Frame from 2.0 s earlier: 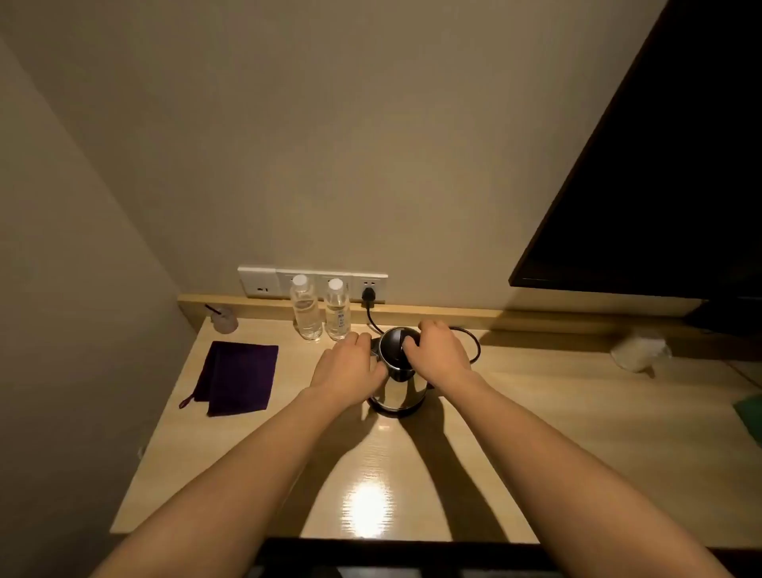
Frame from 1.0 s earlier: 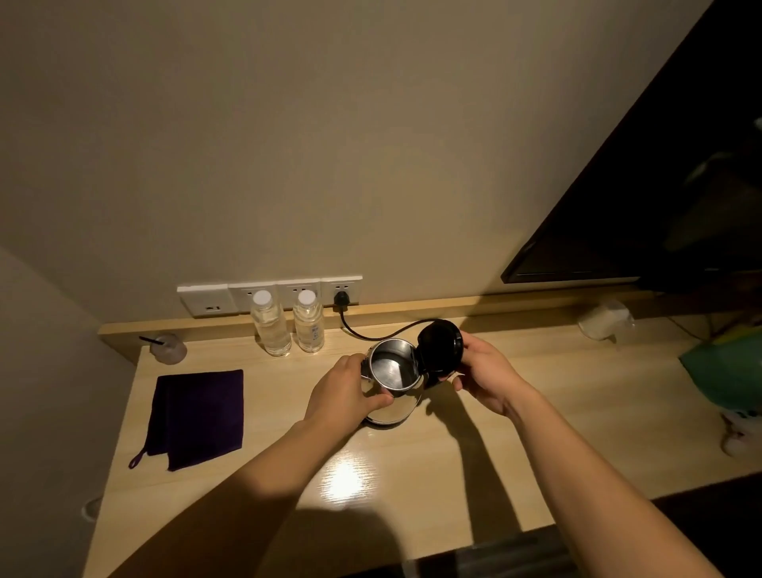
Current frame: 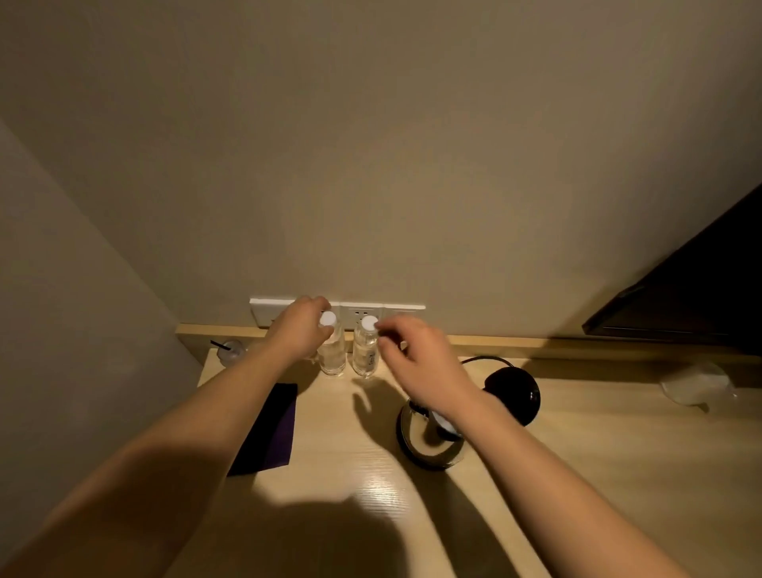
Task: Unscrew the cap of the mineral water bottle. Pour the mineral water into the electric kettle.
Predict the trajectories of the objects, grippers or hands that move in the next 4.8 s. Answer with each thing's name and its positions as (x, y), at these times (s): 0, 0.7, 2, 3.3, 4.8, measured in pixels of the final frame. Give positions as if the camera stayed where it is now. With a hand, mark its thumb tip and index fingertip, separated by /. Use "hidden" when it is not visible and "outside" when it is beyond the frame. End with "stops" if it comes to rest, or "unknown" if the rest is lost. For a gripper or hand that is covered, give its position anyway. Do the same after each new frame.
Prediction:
clear plastic water bottle: (331, 348) (318, 372) (335, 402) (348, 399) (383, 419)
white bottle cap: (327, 318) (314, 336) (326, 371) (267, 413) (282, 421)
left hand: (330, 327)/(326, 308) (323, 345)/(309, 333) (345, 397)/(350, 339) (270, 424)/(263, 403) (394, 456)/(401, 429)
right hand: (382, 337)/(373, 324) (305, 387)/(314, 347) (310, 421)/(331, 377) (316, 414)/(336, 375) (445, 491)/(483, 469)

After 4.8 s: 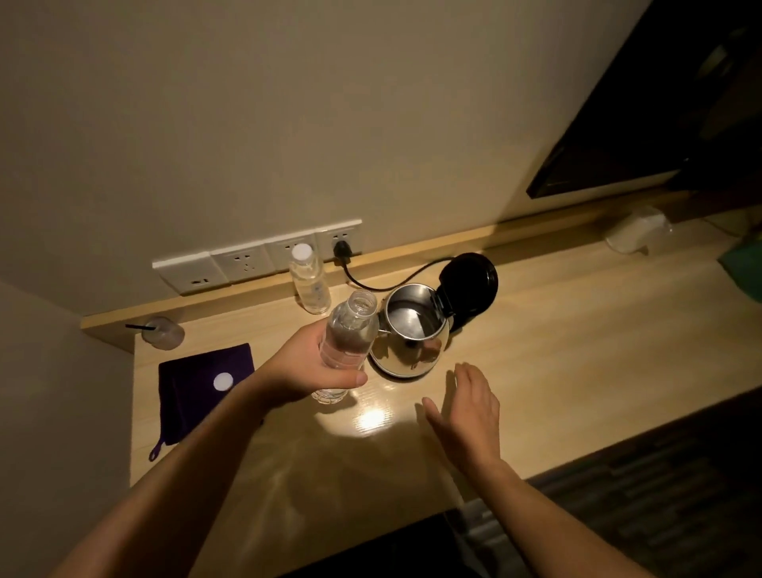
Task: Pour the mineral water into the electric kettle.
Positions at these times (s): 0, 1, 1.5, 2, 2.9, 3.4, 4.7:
clear plastic water bottle: (344, 348) (351, 367) (349, 368) (348, 367) (346, 370) stops
left hand: (361, 379)/(361, 349) (370, 383)/(365, 371) (376, 379)/(361, 381) (376, 379)/(367, 381) (373, 375)/(368, 378) (375, 376)/(363, 381) (375, 377)/(361, 389)

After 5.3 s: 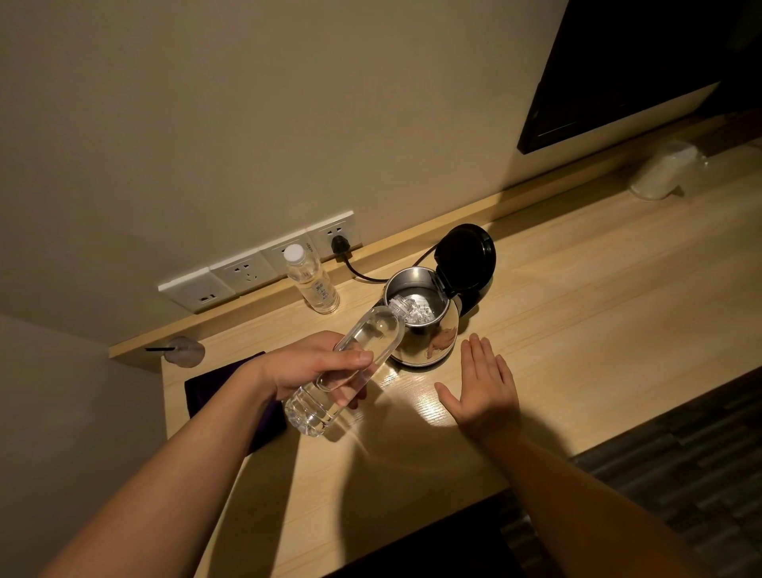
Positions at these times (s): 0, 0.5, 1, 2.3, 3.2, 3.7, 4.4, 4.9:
clear plastic water bottle: (345, 369) (341, 368) (338, 363) (329, 358) (325, 355) (323, 353) stops
left hand: (375, 361)/(370, 375) (370, 355)/(365, 377) (370, 349)/(363, 372) (361, 346)/(345, 375) (359, 345)/(341, 367) (356, 343)/(341, 365) (357, 339)/(340, 361) (356, 338)/(337, 359)

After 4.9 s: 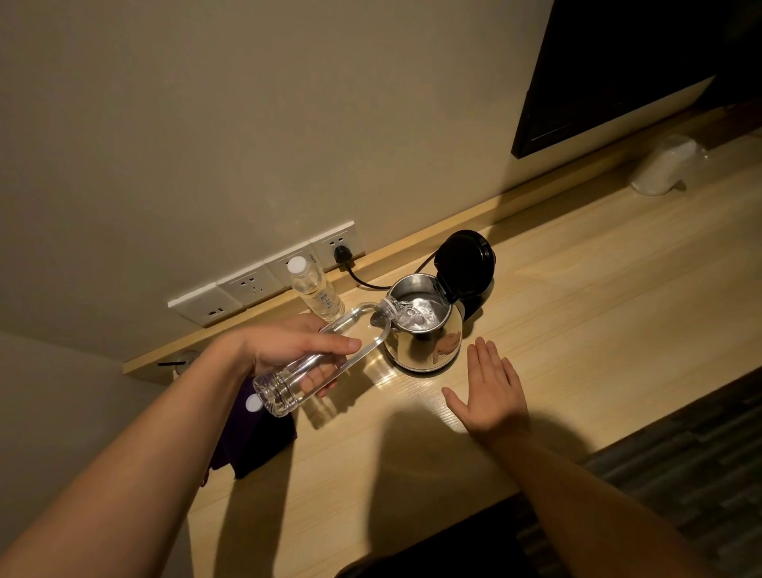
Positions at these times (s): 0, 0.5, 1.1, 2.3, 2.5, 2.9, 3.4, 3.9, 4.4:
clear plastic water bottle: (325, 358) (324, 355) (324, 350) (324, 332) (325, 328) (329, 319) (337, 300) (346, 293) (351, 295)
left hand: (359, 346)/(341, 368) (360, 346)/(338, 370) (357, 344)/(336, 365) (366, 331)/(335, 347) (368, 331)/(334, 348) (372, 328)/(330, 337) (376, 322)/(332, 311) (382, 322)/(340, 298) (385, 322)/(346, 294)

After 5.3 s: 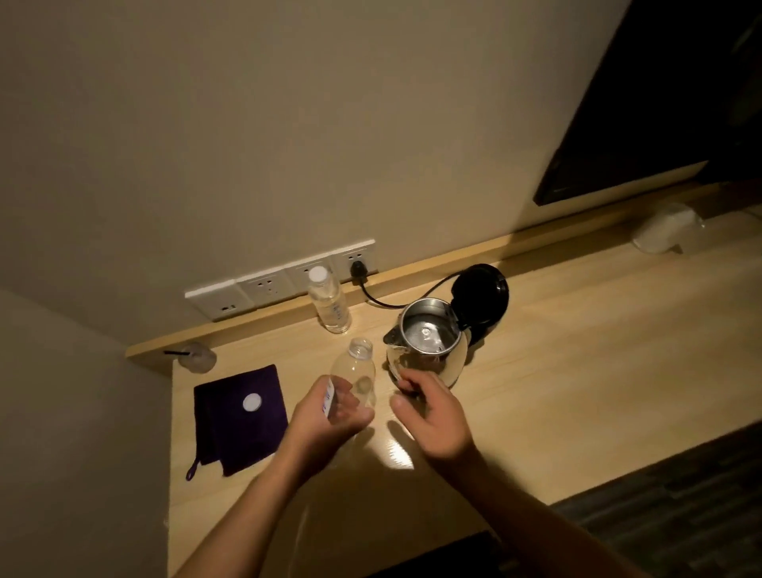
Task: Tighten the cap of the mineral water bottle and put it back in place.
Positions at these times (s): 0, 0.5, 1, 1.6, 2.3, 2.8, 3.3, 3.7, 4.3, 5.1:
clear plastic water bottle: (350, 384) (320, 407) (316, 396) (289, 398) (271, 423) (294, 398) (274, 421) (270, 349) (278, 317) (291, 317)
white bottle cap: (251, 402) (251, 402) (256, 400) (236, 344) (226, 338) (232, 324) (229, 325) (246, 274) (257, 274) (276, 288)
left hand: (370, 415)/(355, 396) (324, 440)/(291, 390) (260, 401)/(252, 393) (235, 349)/(230, 332) (218, 340)/(238, 311) (238, 327)/(250, 316) (202, 320)/(251, 287) (275, 389)/(273, 344) (291, 340)/(281, 311) (302, 342)/(292, 314)
right hand: (392, 399)/(395, 372) (300, 397)/(309, 367) (296, 389)/(299, 358) (248, 395)/(259, 354) (231, 393)/(219, 354) (250, 372)/(234, 335) (219, 382)/(209, 365) (239, 318)/(229, 279) (250, 282)/(253, 270) (272, 298)/(274, 281)

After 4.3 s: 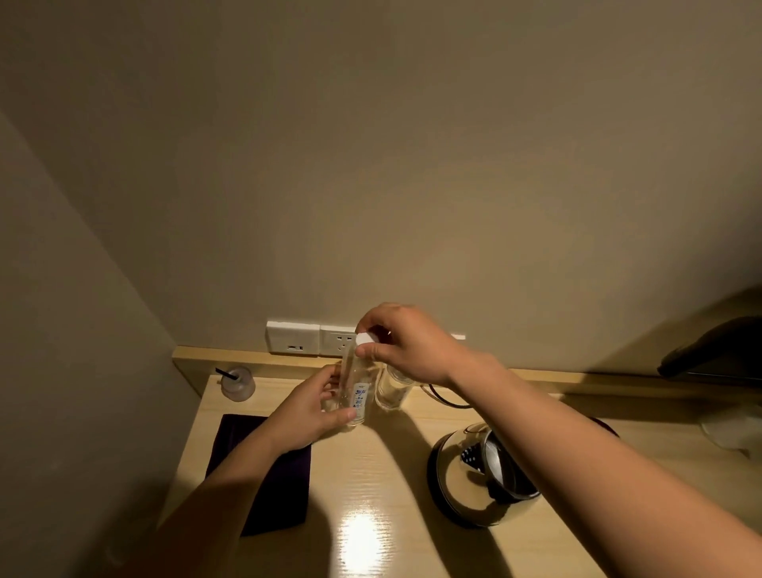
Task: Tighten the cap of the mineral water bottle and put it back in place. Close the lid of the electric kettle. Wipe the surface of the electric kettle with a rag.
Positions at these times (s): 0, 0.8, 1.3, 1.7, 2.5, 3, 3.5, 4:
black kettle lid: (592, 456) (592, 456) (592, 456) (592, 456) (512, 460) (506, 460) (513, 458) (513, 458)
white bottle cap: (366, 341) (362, 353) stops
left hand: (358, 413)/(353, 375) (353, 411)/(351, 376) (357, 450)/(343, 403) (490, 512)/(471, 424) (488, 513)/(479, 435) (459, 493)/(423, 423) (246, 453)/(210, 467) (250, 466)/(242, 470)
right hand: (357, 348)/(360, 334) (357, 362)/(361, 344) (468, 378)/(470, 338) (630, 522)/(610, 421) (513, 494)/(496, 418) (489, 482)/(481, 406) (298, 458)/(318, 465) (285, 456)/(298, 458)

